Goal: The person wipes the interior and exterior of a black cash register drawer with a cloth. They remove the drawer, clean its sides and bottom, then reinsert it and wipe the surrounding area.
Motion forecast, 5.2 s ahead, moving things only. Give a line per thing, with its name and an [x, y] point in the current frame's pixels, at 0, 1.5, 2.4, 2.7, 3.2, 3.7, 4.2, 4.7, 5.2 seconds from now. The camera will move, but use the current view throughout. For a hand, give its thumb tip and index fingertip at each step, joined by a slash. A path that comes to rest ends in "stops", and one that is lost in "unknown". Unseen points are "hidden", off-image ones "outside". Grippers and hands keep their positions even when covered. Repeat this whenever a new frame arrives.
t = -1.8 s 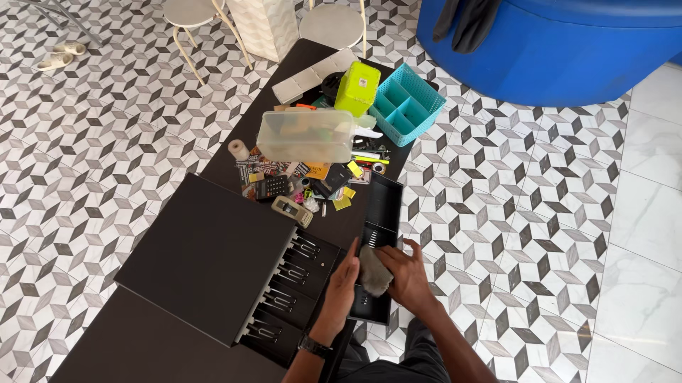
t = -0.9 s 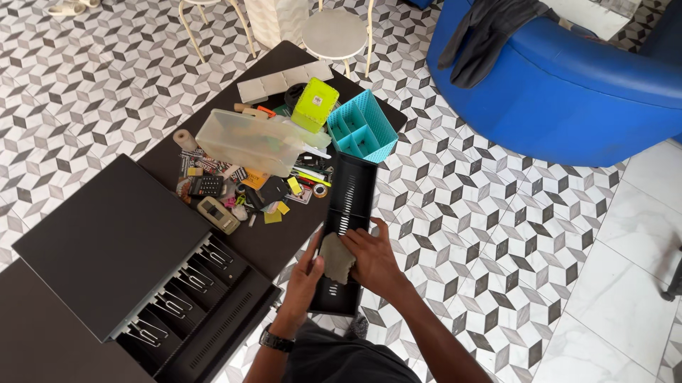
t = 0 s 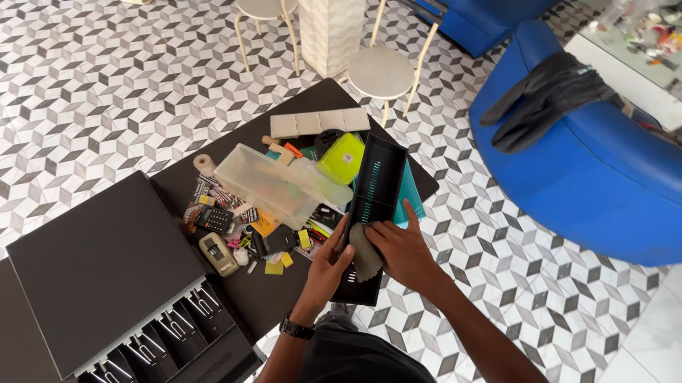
long black plastic coin tray: [371, 219] [307, 223] [340, 206] [368, 201] [376, 202] [361, 201] [356, 190] [361, 189] [370, 196]
grey cloth: [364, 252] [308, 253] [348, 233] [365, 228] [374, 227] [364, 222] [362, 211] stops
left hand: [352, 248]/[346, 216] [292, 251]/[281, 227] [333, 233]/[320, 212] [351, 225]/[343, 205] [362, 223]/[353, 203] [354, 222]/[338, 204] [343, 214]/[333, 198] [349, 214]/[339, 192] [354, 220]/[344, 198]
right hand: [381, 256]/[366, 230] [304, 246]/[302, 236] [353, 225]/[344, 216] [365, 222]/[364, 211] [374, 219]/[375, 210] [370, 222]/[356, 203] [370, 205]/[358, 192] [373, 213]/[364, 195] [368, 214]/[362, 202]

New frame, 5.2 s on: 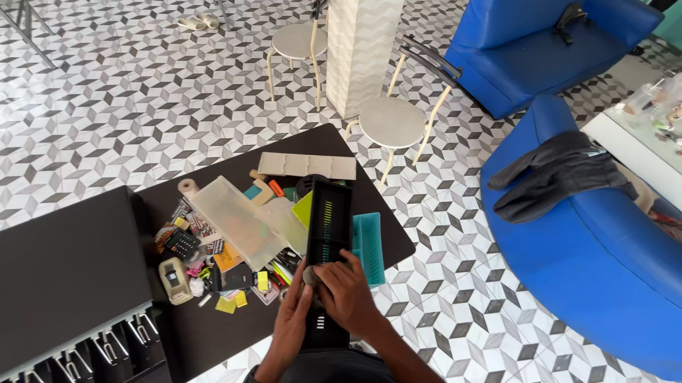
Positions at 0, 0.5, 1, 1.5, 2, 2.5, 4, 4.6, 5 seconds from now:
long black plastic coin tray: [329, 263] [322, 266] [293, 302] [311, 321] [307, 311] [261, 281] [246, 260] [247, 280] [237, 274]
grey cloth: [312, 281] [309, 297] [300, 331] [313, 342] [308, 335] [256, 309] [231, 286] [233, 308] [225, 300]
left hand: [306, 287]/[304, 260] [309, 304]/[297, 276] [285, 334]/[262, 311] [300, 349]/[286, 329] [293, 337]/[282, 313] [243, 307]/[237, 287] [226, 291]/[225, 268] [225, 310]/[224, 291] [214, 304]/[214, 285]
right hand: [318, 284]/[313, 270] [319, 294]/[305, 279] [310, 327]/[290, 313] [320, 348]/[306, 334] [308, 333]/[300, 316] [266, 308]/[246, 297] [238, 286]/[227, 272] [243, 302]/[228, 288] [236, 296]/[218, 284]

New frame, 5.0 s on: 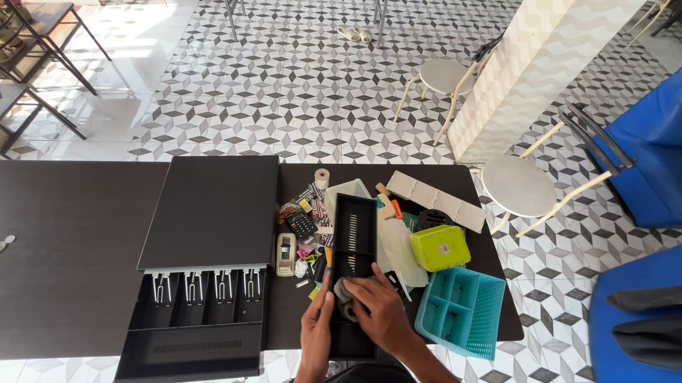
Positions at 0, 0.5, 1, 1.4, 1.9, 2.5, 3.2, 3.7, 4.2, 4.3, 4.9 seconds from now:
long black plastic coin tray: [354, 277] [343, 274] [351, 278] [341, 282] [327, 281] [339, 278] [340, 287] [327, 289] [326, 290] [325, 287] [336, 273]
grey cloth: [345, 298] [338, 298] [337, 299] [328, 307] [317, 312] [322, 299] [330, 307] [321, 313] [323, 318] [318, 314] [327, 317]
left hand: [329, 296]/[329, 277] [322, 297]/[321, 277] [327, 299]/[326, 278] [316, 306]/[315, 283] [302, 305]/[300, 281] [313, 302]/[312, 281] [320, 306]/[319, 284] [303, 313]/[301, 293] [307, 315]/[310, 298] [308, 309]/[306, 293] [316, 295]/[314, 278]
right hand: [354, 299]/[346, 281] [348, 298]/[340, 284] [341, 303]/[341, 286] [334, 310]/[331, 294] [326, 308]/[320, 290] [327, 303]/[325, 288] [333, 312]/[328, 291] [327, 322]/[316, 309] [334, 328]/[321, 319] [328, 328]/[315, 314] [336, 316]/[317, 306]

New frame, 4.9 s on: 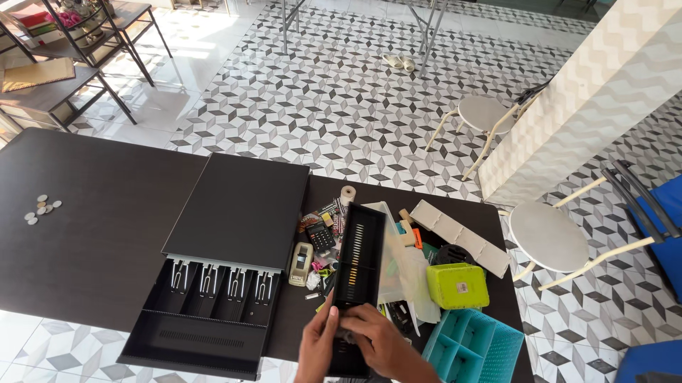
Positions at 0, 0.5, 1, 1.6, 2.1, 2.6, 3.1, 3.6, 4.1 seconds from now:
long black plastic coin tray: [357, 289] [369, 291] [401, 275] [393, 251] [395, 265] [397, 268] [338, 280] [214, 316] outside
grey cloth: [345, 333] [353, 329] [398, 306] [395, 279] [399, 291] [400, 295] [364, 306] [253, 328] outside
left hand: [334, 309]/[334, 291] [344, 299]/[344, 288] [385, 296]/[380, 277] [380, 266]/[376, 247] [396, 297]/[375, 270] [412, 312]/[388, 285] [363, 310]/[332, 300] [241, 340]/[207, 325] outside
right hand: [354, 333]/[337, 320] [366, 344]/[354, 327] [401, 314]/[389, 301] [387, 278]/[384, 267] [390, 290]/[385, 283] [393, 293]/[402, 295] [359, 313]/[354, 302] [244, 336]/[255, 326] outside

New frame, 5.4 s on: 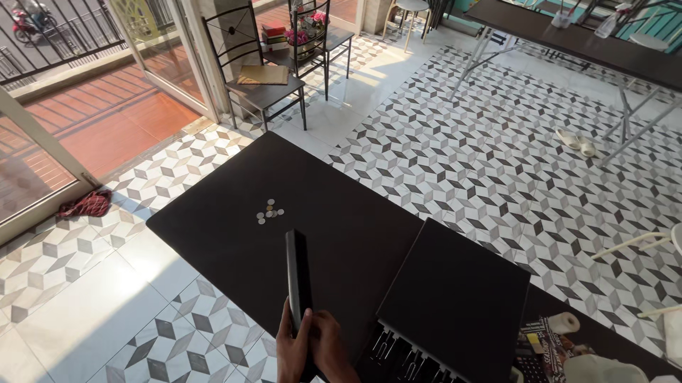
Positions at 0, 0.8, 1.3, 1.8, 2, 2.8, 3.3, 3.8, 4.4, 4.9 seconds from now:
long black plastic coin tray: [299, 298] [367, 259] [321, 224] [319, 224] [326, 237] [310, 230] [304, 227] [309, 241] [316, 230] [342, 229]
grey cloth: [314, 331] [369, 292] [322, 257] [313, 261] [317, 270] [299, 282] [288, 267] [293, 269] [294, 263] [313, 258]
left hand: [310, 311]/[291, 300] [362, 269]/[354, 248] [319, 234]/[316, 222] [312, 229]/[316, 220] [317, 245]/[323, 235] [299, 243]/[304, 223] [294, 231]/[300, 226] [299, 244]/[305, 235] [303, 236]/[309, 229] [330, 231]/[338, 223]
right hand: [304, 325]/[304, 321] [367, 283]/[371, 280] [316, 247]/[323, 255] [313, 253]/[318, 256] [307, 266]/[316, 260] [304, 274]/[309, 273] [283, 266]/[293, 259] [285, 272]/[289, 260] [285, 264]/[293, 267] [305, 254]/[321, 245]

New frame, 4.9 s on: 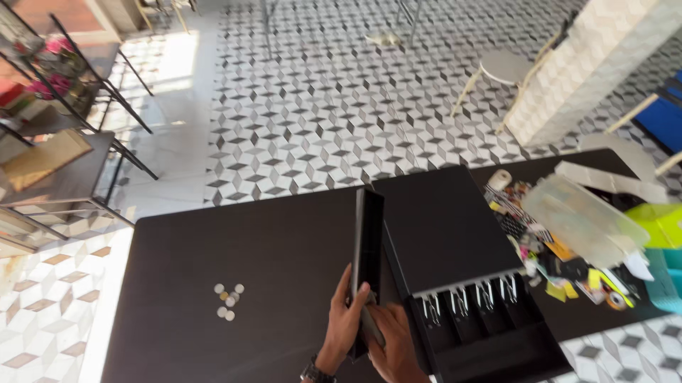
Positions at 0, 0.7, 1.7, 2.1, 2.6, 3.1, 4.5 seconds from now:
long black plastic coin tray: [365, 271] [460, 289] [501, 294] [498, 281] [496, 248] [506, 244] [464, 249]
grey cloth: [370, 321] [480, 335] [552, 340] [504, 316] [497, 291] [507, 315] [471, 292]
left hand: [365, 285]/[349, 268] [469, 301]/[439, 283] [504, 301]/[477, 284] [507, 285]/[475, 271] [511, 264]/[485, 244] [516, 263]/[489, 242] [466, 270]/[449, 249]
right hand: [361, 326]/[362, 302] [494, 360]/[476, 333] [555, 340]/[558, 327] [512, 343]/[499, 321] [505, 310]/[495, 289] [512, 307]/[501, 287] [481, 314]/[472, 302]

